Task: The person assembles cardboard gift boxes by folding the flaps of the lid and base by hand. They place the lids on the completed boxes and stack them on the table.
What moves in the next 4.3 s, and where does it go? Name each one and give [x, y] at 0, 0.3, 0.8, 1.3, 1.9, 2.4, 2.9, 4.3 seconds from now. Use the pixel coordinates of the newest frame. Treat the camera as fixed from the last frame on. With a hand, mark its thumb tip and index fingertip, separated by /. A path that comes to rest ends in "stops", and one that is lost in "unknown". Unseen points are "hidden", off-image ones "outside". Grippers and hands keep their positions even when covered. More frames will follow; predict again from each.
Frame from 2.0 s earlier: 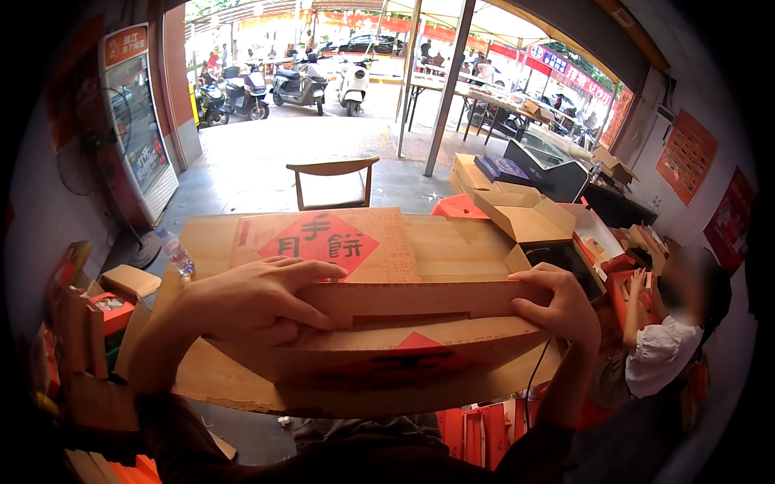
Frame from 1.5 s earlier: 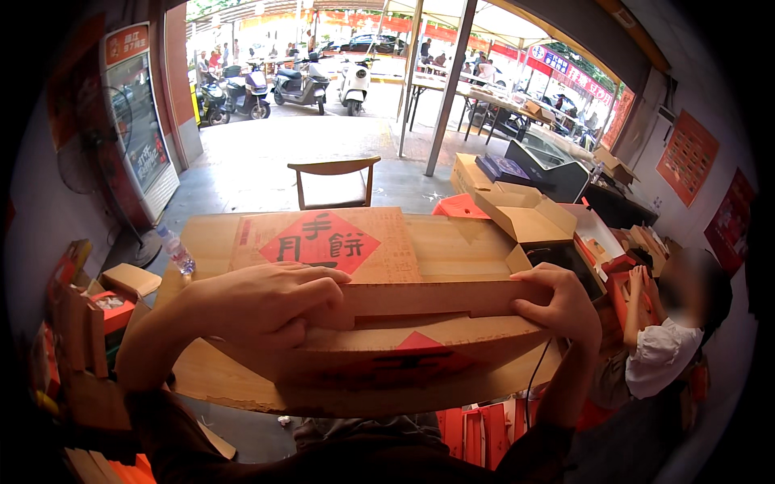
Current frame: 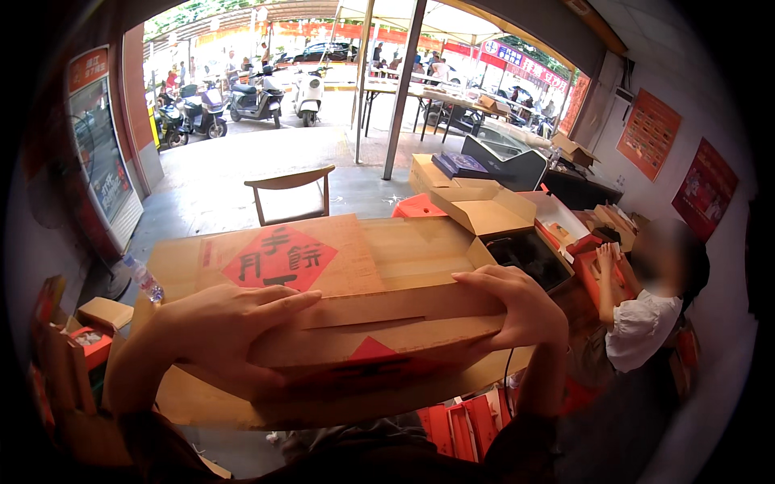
kraft paper gift bag with red diamond and ribbon handles: [369, 345] [373, 347] [369, 359] [369, 369] [394, 359] [334, 363] [346, 354] [313, 269]
left hand: [278, 382]/[309, 294] [236, 390]/[264, 300] [226, 395]/[249, 324] [264, 412]/[293, 342] [359, 410]/[398, 335] [189, 396]/[180, 323] [213, 371]/[217, 329] [238, 315]/[213, 293]
right hand: [471, 356]/[461, 276] [504, 353]/[511, 270] [485, 359]/[510, 315] [485, 371]/[505, 330] [473, 373]/[510, 299] [460, 360]/[471, 323] [447, 382]/[445, 361] [416, 312]/[437, 288]

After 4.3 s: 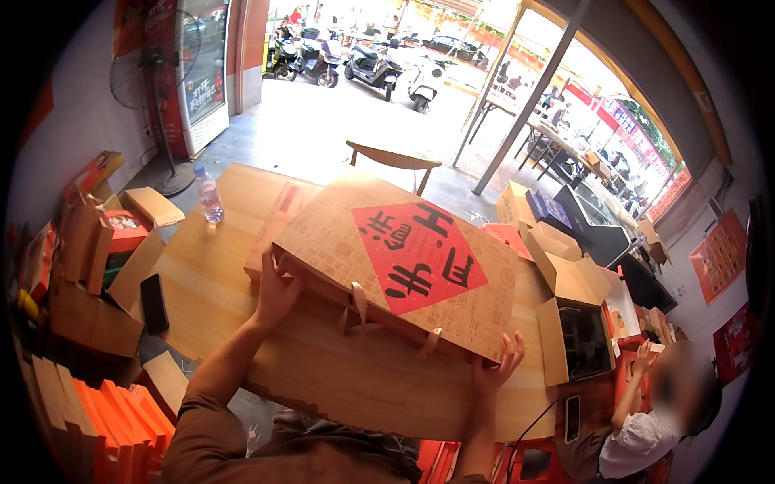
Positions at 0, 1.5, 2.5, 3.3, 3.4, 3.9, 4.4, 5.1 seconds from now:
kraft paper gift bag with red diamond and ribbon handles: [400, 264] [465, 237] [463, 239] [459, 234] [461, 233] [453, 238] [456, 238] [463, 242]
flat kraft mooncake box with red diamond: [279, 224] [350, 258] [371, 335] [381, 337] [370, 338] [269, 306] [279, 308] [318, 327]
left hand: [299, 275]/[282, 242] [272, 301]/[268, 279] [285, 361]/[276, 343] [303, 404]/[295, 355] [283, 397]/[279, 347] [193, 377]/[190, 348] [196, 383]/[203, 352] [219, 389]/[230, 351]
right hand: [475, 348]/[504, 334] [499, 258]/[501, 252] [481, 255]/[483, 251] [472, 251]/[473, 248] [473, 253]/[474, 248] [459, 253]/[461, 252] stops

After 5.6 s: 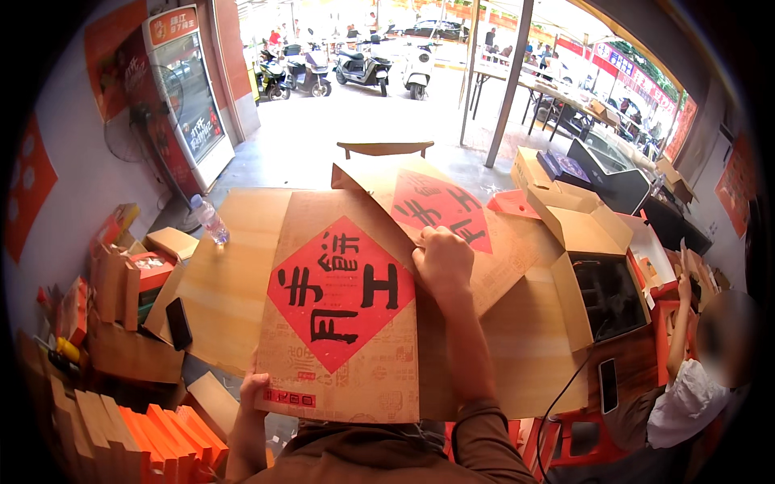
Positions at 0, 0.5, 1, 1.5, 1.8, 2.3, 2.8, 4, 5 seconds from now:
kraft paper gift bag with red diamond and ribbon handles: [442, 221] [444, 222] [453, 223] [442, 228] [423, 237] [408, 269] [440, 274] [434, 271] [430, 273]
flat kraft mooncake box with red diamond: [341, 300] [340, 306] [323, 312] [330, 310] [333, 296] [331, 297] [327, 297] [364, 288] hidden
left hand: [263, 379]/[268, 341] [264, 379]/[269, 339] [240, 382]/[252, 345] [247, 373]/[262, 334] [260, 367]/[270, 329] [270, 365]/[274, 327] [264, 364]/[267, 330] [377, 372]/[366, 335] [361, 316]/[351, 294]
right hand: [423, 246]/[426, 244] [430, 251]/[429, 239] [457, 250]/[445, 239] [443, 243]/[437, 250] [402, 229]/[391, 220] [393, 295]/[390, 256] [512, 302]/[515, 298] [508, 305]/[510, 297] [501, 310]/[510, 298]

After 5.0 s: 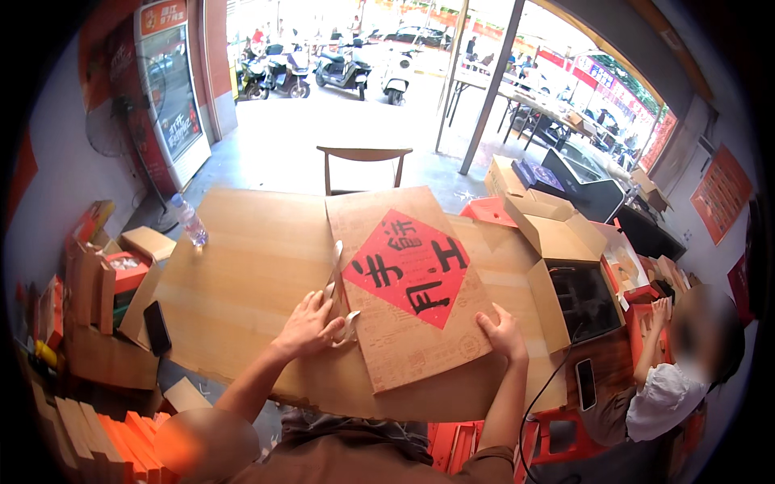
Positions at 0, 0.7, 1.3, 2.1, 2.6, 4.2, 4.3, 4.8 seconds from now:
kraft paper gift bag with red diamond and ribbon handles: [408, 278] [402, 289] [404, 282] [392, 290] [405, 284] [370, 347] [400, 397] [437, 459]
left hand: [340, 321]/[329, 299] [319, 306]/[316, 292] [325, 298]/[348, 306] [340, 346]/[331, 312] [320, 356]/[315, 304] [254, 406]/[260, 317] [284, 431]/[301, 353] [323, 482]/[374, 435]
right hand: [478, 315]/[486, 304] [466, 336]/[481, 325] [471, 334]/[480, 326] [465, 346]/[475, 325] [457, 388]/[469, 356] [517, 427]/[514, 426] [500, 451]/[496, 449] [502, 451]/[519, 435]

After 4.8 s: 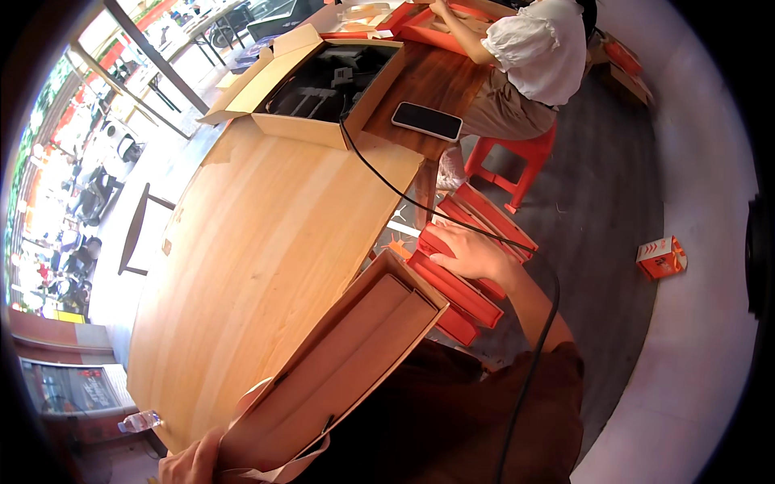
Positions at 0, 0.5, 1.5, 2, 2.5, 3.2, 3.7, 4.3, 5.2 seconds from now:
kraft paper gift bag with red diamond and ribbon handles: [327, 369] [358, 385] [456, 381] [487, 350] [467, 328] [464, 301] [557, 311] [562, 357] [525, 377]
flat kraft mooncake box with red diamond: [335, 369] [387, 370] hidden hidden hidden hidden hidden hidden hidden
red gift bag with red box inside: [448, 317] [448, 317] [448, 317] [448, 317] [448, 317] [448, 317] [448, 317] [448, 317] [445, 280]
left hand: [259, 483]/[222, 428] [322, 481]/[302, 415] [466, 423]/[519, 365] [507, 376]/[537, 346] [457, 348]/[480, 331] [468, 312]/[487, 296] [421, 332]/[429, 324] [421, 300]/[444, 279] [425, 306]/[452, 292]
right hand: [434, 257]/[431, 226] [454, 223]/[448, 198] [587, 261]/[584, 232] [628, 281]/[630, 250] [516, 310]/[511, 298] [498, 344]/[500, 292] [584, 334]/[587, 298] [568, 373]/[577, 348] [529, 390]/[539, 373]

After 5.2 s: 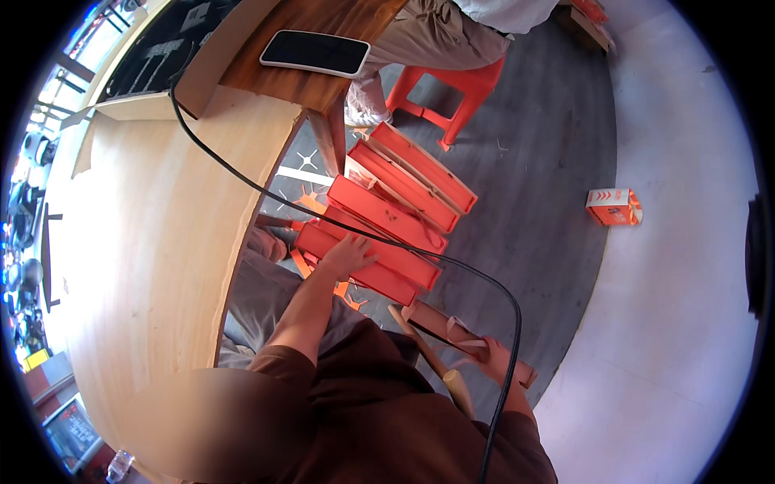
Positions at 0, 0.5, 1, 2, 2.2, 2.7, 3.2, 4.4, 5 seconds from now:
kraft paper gift bag with red diamond and ribbon handles: [469, 344] [459, 329] [419, 305] [345, 290] [337, 292] [347, 292] [349, 292] [357, 284] [352, 284]
red gift bag with red box inside: [357, 264] [365, 249] [368, 245] [357, 261] [356, 266] [345, 266] [352, 247] [366, 256] [364, 261]
red gift bag with red box inside: [387, 252] [389, 231] [391, 222] [383, 239] [383, 239] [375, 240] [379, 233] [387, 237] [385, 241]
left hand: [346, 274]/[376, 254] [360, 253]/[382, 234] [366, 242]/[382, 226] [355, 269]/[364, 247] [351, 266]/[357, 248] [329, 289]/[325, 277] [320, 298]/[335, 264] [334, 273]/[339, 261] [324, 286]/[321, 267]
right hand: [475, 358]/[484, 339] [480, 351]/[485, 329] [439, 331]/[437, 301] [347, 301]/[353, 273] [354, 304]/[355, 281] [372, 286]/[382, 235] [371, 278]/[378, 231] [371, 266]/[387, 224] [426, 193]/[443, 171]

